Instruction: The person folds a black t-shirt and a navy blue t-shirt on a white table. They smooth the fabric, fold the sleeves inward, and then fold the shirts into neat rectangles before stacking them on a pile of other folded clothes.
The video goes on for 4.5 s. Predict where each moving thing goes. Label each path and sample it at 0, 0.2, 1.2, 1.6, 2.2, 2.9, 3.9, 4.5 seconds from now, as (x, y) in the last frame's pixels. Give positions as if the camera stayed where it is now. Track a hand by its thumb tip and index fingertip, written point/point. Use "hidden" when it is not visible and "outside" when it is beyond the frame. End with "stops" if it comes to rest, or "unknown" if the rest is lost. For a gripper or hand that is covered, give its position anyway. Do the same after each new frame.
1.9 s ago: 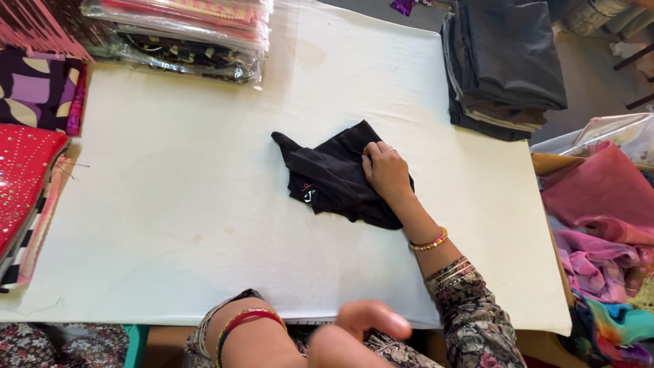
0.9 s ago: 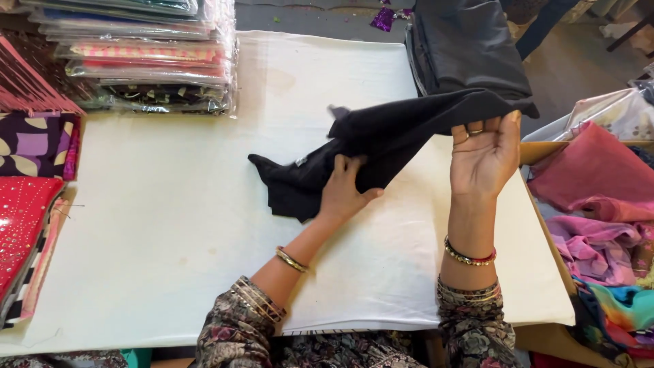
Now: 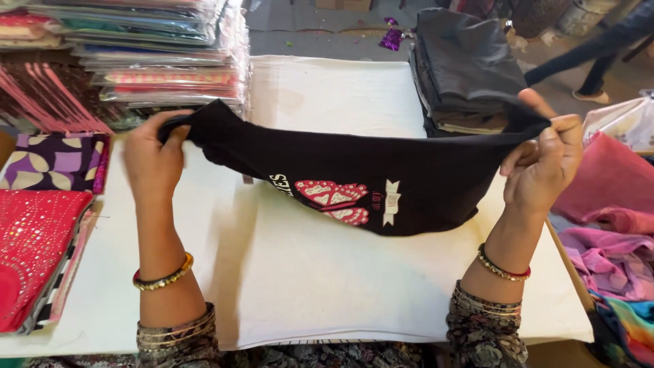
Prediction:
black t-shirt with butterfly print: (358, 179) (348, 169) (336, 184) (338, 174) (340, 171) (341, 163) (333, 170) (337, 154)
left hand: (194, 130)/(195, 117) (192, 109)/(202, 91) (230, 269)/(237, 248) (216, 209)/(225, 206) (233, 216)/(239, 191) (217, 196)/(218, 195) (152, 79)/(148, 68) (200, 190)/(203, 178)
right hand: (553, 127)/(551, 131) (521, 113)/(517, 112) (455, 248)/(447, 226) (465, 205)/(468, 200) (458, 200)/(459, 180) (460, 199)/(457, 193) (529, 112)/(532, 104) (479, 193)/(473, 185)

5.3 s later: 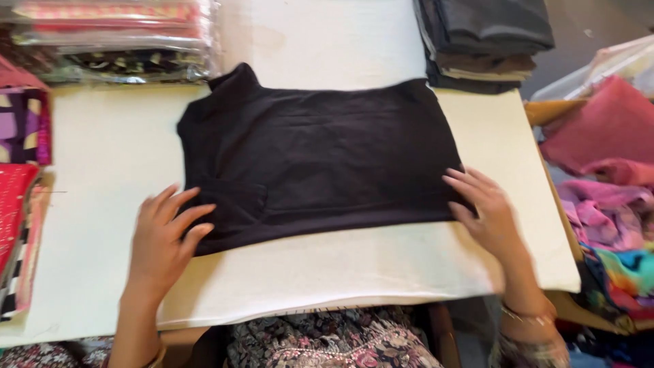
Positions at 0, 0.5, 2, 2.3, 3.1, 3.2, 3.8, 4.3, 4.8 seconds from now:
black t-shirt with butterfly print: (322, 158) (333, 159) (323, 158) (323, 180) (338, 183) (337, 181) (339, 179) (332, 169) (331, 161)
left hand: (214, 231)/(212, 212) (241, 208)/(229, 167) (187, 89)/(181, 86) (177, 146)/(173, 148) (188, 157)/(194, 154) (179, 130)/(180, 124) (194, 125)/(193, 122) (199, 115)/(199, 111) (269, 139)/(266, 109)
right hand: (453, 207)/(446, 179) (442, 179)/(445, 150) (437, 96)/(436, 95) (449, 140)/(445, 138) (459, 151)/(452, 147) (454, 134)/(453, 131) (455, 118)/(458, 117) (432, 118)/(440, 102) (423, 125)/(434, 98)

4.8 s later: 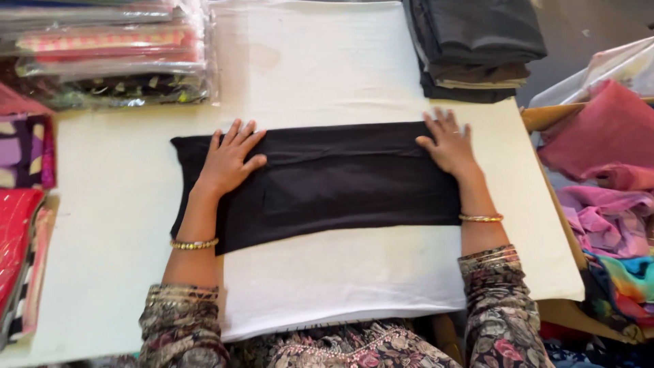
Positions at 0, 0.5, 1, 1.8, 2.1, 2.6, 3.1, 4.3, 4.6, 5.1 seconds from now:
left hand: (264, 159)/(261, 130) (212, 201)/(207, 187) (214, 193)/(204, 191) (220, 202)/(210, 183) (225, 187)/(217, 181) (226, 197)/(223, 173) (214, 186)/(214, 165) (269, 206)/(269, 176) (278, 206)/(286, 188) (279, 207)/(282, 189)
right hand: (416, 139)/(426, 112) (433, 201)/(435, 190) (437, 214)/(443, 203) (436, 212)/(440, 204) (426, 209)/(428, 197) (249, 202)/(248, 182) (258, 196)/(263, 181) (450, 197)/(456, 194) (441, 202)/(447, 197) (437, 198)/(442, 178)

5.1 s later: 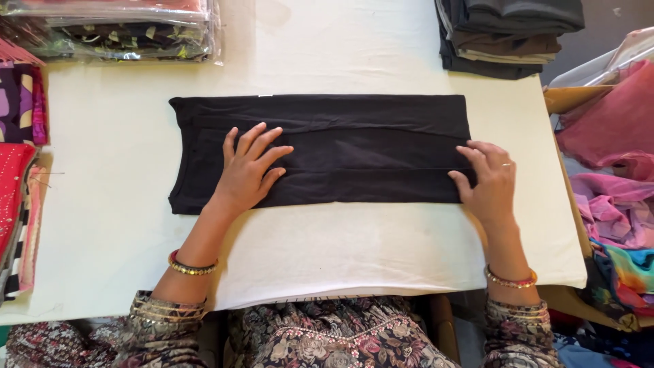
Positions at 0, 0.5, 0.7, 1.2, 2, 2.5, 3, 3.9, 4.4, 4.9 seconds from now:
black t-shirt with butterfly print: (325, 149) (332, 150) (332, 150) (326, 151) (321, 143) (301, 149) stops
left hand: (283, 171)/(287, 153) (271, 193)/(265, 149) (275, 155)/(265, 114) (363, 147)/(366, 125) (458, 185)/(478, 168) (410, 189)/(411, 183) (400, 183)/(406, 179) (398, 124)/(388, 123) (396, 128)/(398, 128) (383, 147)/(384, 147)
right hand: (448, 174)/(456, 152) (455, 178)/(461, 147) (424, 168)/(431, 132) (458, 125)/(476, 115) (451, 97)/(465, 81) (392, 118)/(393, 97) (385, 121)/(393, 93) (411, 110)/(405, 97) (411, 108)/(406, 96) (403, 132)/(395, 124)

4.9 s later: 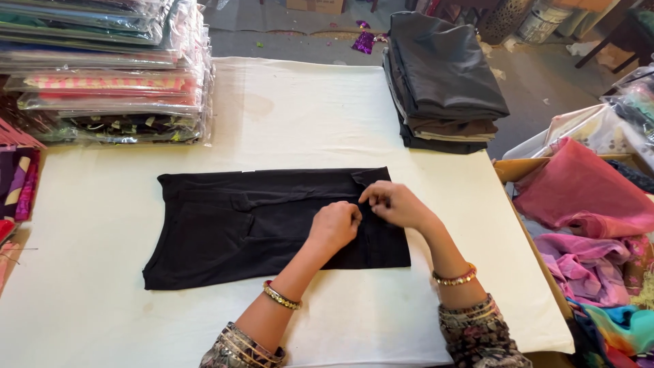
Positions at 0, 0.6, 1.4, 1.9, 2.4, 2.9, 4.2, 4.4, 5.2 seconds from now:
black t-shirt with butterfly print: (281, 223) (274, 224) (271, 226) (271, 225) (272, 226) (281, 222) (226, 219) (229, 225) (310, 202)
left hand: (356, 219)/(357, 219) (360, 221)/(363, 221) (368, 173)/(345, 172) (355, 171)/(350, 166) (371, 212)/(371, 182) (399, 259)/(404, 249) (171, 259)/(143, 251) (177, 261)/(159, 260) (240, 240)/(256, 232)
right hand: (372, 205)/(364, 199) (386, 217)/(379, 217) (365, 264)/(362, 248) (370, 271)/(365, 264) (392, 210)/(391, 188) (397, 187)/(375, 176) (180, 187)/(165, 170) (221, 179)/(204, 162) (375, 239)/(370, 232)

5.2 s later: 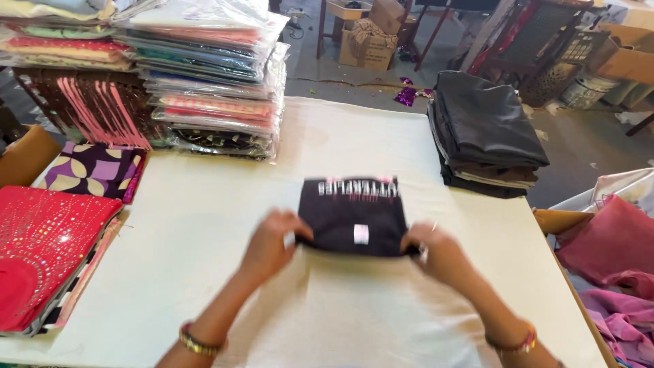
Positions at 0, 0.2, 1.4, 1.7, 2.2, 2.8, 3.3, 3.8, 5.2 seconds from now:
black t-shirt with butterfly print: (354, 217) (352, 235) (351, 235) (351, 233) (352, 230) (351, 232) (349, 233) (349, 233) (259, 253)
left hand: (291, 242)/(307, 236) (288, 273)/(312, 265) (300, 243)/(308, 225) (293, 245)/(320, 212) (298, 232)/(319, 203) (303, 263)/(321, 259) (337, 211)/(347, 193) (338, 219)/(330, 193) (179, 212)/(194, 207)
right hand: (410, 257)/(406, 249) (415, 286)/(404, 272) (400, 249)/(389, 224) (410, 251)/(385, 228) (405, 243)/(392, 227) (406, 266)/(398, 260) (363, 229)/(357, 204) (369, 222)/(372, 196) (319, 209)/(308, 195)

